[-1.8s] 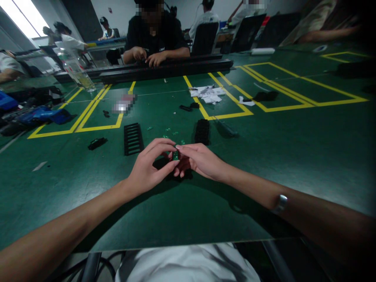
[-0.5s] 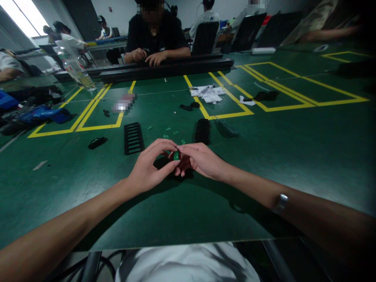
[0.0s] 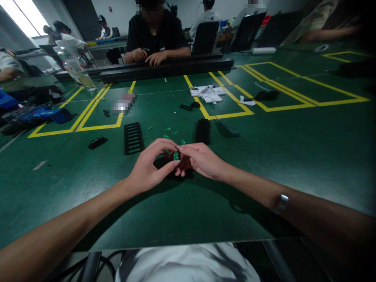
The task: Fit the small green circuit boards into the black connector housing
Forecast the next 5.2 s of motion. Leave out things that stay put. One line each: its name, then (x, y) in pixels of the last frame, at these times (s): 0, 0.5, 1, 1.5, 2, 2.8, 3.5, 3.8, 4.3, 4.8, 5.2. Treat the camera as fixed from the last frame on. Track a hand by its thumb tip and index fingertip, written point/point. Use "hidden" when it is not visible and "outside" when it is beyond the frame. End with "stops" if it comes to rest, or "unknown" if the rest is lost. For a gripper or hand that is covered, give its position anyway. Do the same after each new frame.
black connector housing: (177, 154) (177, 153) (177, 152) (178, 152) (177, 152) (173, 158) stops
small green circuit board: (176, 156) (176, 157) hidden hidden hidden (174, 162) (173, 162) (173, 164) stops
left hand: (178, 163)/(179, 152) (178, 163)/(178, 152) (177, 164)/(179, 154) (177, 164)/(179, 154) (176, 164)/(179, 154) (181, 171)/(184, 148) (181, 171)/(186, 148) (182, 175)/(186, 148) (182, 177)/(187, 152) stops
right hand: (176, 148)/(177, 160) (178, 146)/(174, 158) (173, 159)/(173, 162) (172, 159)/(173, 162) (171, 160)/(174, 162) (172, 167)/(172, 168) (171, 168)/(170, 167) (170, 170)/(171, 170) (171, 172)/(176, 174) stops

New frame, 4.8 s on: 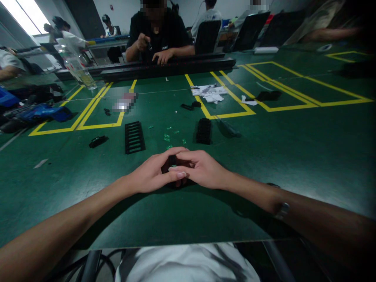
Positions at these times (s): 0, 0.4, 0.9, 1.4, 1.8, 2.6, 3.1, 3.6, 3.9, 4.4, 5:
black connector housing: (172, 161) (172, 160) (173, 158) (175, 157) (177, 154) (177, 152) (173, 157) (173, 155) (173, 150) (172, 147) (173, 145)
small green circuit board: (173, 165) (173, 165) (174, 162) (176, 157) (179, 154) (177, 152) (174, 160) (174, 159) (173, 155) hidden hidden
left hand: (183, 176)/(189, 152) (184, 178)/(188, 153) (182, 178)/(185, 142) (182, 174)/(186, 146) (177, 162)/(182, 150) (175, 160)/(178, 148) (170, 156)/(178, 152) (171, 155)/(178, 148) (172, 150)/(173, 153) (171, 150)/(171, 157) (172, 146)/(170, 157)
right hand: (172, 171)/(177, 175) (171, 171)/(178, 174) (171, 169)/(176, 172) (172, 162)/(178, 171) (179, 145)/(178, 155) (175, 155)/(173, 152) (174, 154)/(175, 167) (173, 154)/(176, 167) (175, 150)/(176, 164) (174, 150)/(178, 162) (175, 145)/(172, 147)

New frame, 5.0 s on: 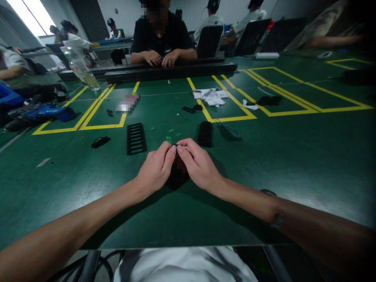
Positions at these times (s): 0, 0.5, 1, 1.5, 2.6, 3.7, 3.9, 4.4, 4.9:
left hand: (175, 149)/(173, 159) (175, 149)/(173, 158) (174, 148)/(174, 156) (174, 147)/(175, 155) (173, 147)/(174, 154) (174, 145)/(174, 154) (173, 145)/(175, 154) (170, 144)/(172, 154) (167, 144)/(171, 155)
right hand: (178, 148)/(175, 150) (177, 149)/(175, 150) (178, 149)/(171, 143) (178, 147)/(168, 143) (176, 148)/(168, 152) (177, 145)/(170, 150) (177, 144)/(169, 140) (172, 144)/(162, 144) (168, 145)/(156, 143)

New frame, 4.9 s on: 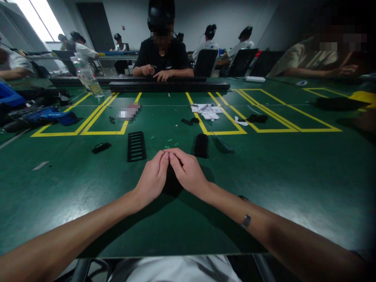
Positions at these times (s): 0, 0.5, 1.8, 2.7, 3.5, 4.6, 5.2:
left hand: (169, 154)/(172, 164) (168, 154)/(170, 163) (168, 153)/(169, 164) (168, 153)/(170, 163) (168, 155)/(168, 164) (169, 154)/(170, 161) (175, 166)/(176, 152)
right hand: (170, 155)/(160, 153) (172, 155)/(162, 151) (170, 153)/(165, 158) (170, 153)/(169, 164) (169, 153)/(169, 165) (172, 151)/(169, 163) (172, 151)/(164, 153)

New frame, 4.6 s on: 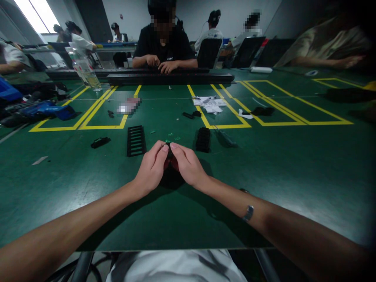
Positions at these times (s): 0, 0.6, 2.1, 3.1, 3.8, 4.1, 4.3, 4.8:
black connector housing: (169, 146) (170, 149) (168, 151) (169, 147) (172, 150) (173, 155) stops
small green circuit board: hidden (170, 151) (170, 152) (168, 147) (172, 151) (173, 156) stops
left hand: (169, 147)/(171, 155) (175, 160)/(177, 145) (174, 163)/(174, 144) (168, 156)/(163, 150) (171, 163)/(173, 145) (174, 167)/(173, 150) (174, 168)/(173, 153) (173, 166)/(172, 155)
right hand: (172, 144)/(170, 157) (172, 144)/(164, 146) (172, 143)/(168, 153) (171, 144)/(173, 155) (175, 141)/(178, 159) (174, 142)/(179, 161) (173, 143)/(177, 161) (171, 143)/(175, 162)

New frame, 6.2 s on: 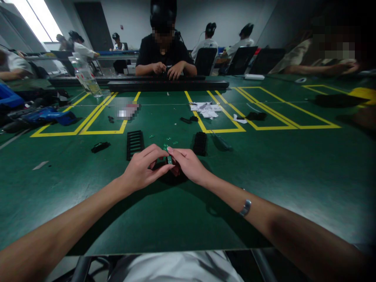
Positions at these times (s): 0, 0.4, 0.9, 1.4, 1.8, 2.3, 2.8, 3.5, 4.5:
right hand: (169, 147)/(173, 165) (169, 148)/(172, 164) (168, 148)/(172, 165) (168, 147)/(171, 164) (169, 148)/(171, 164) (169, 148)/(172, 164) (169, 147)/(173, 165) (167, 155)/(171, 164) (165, 161)/(171, 166)

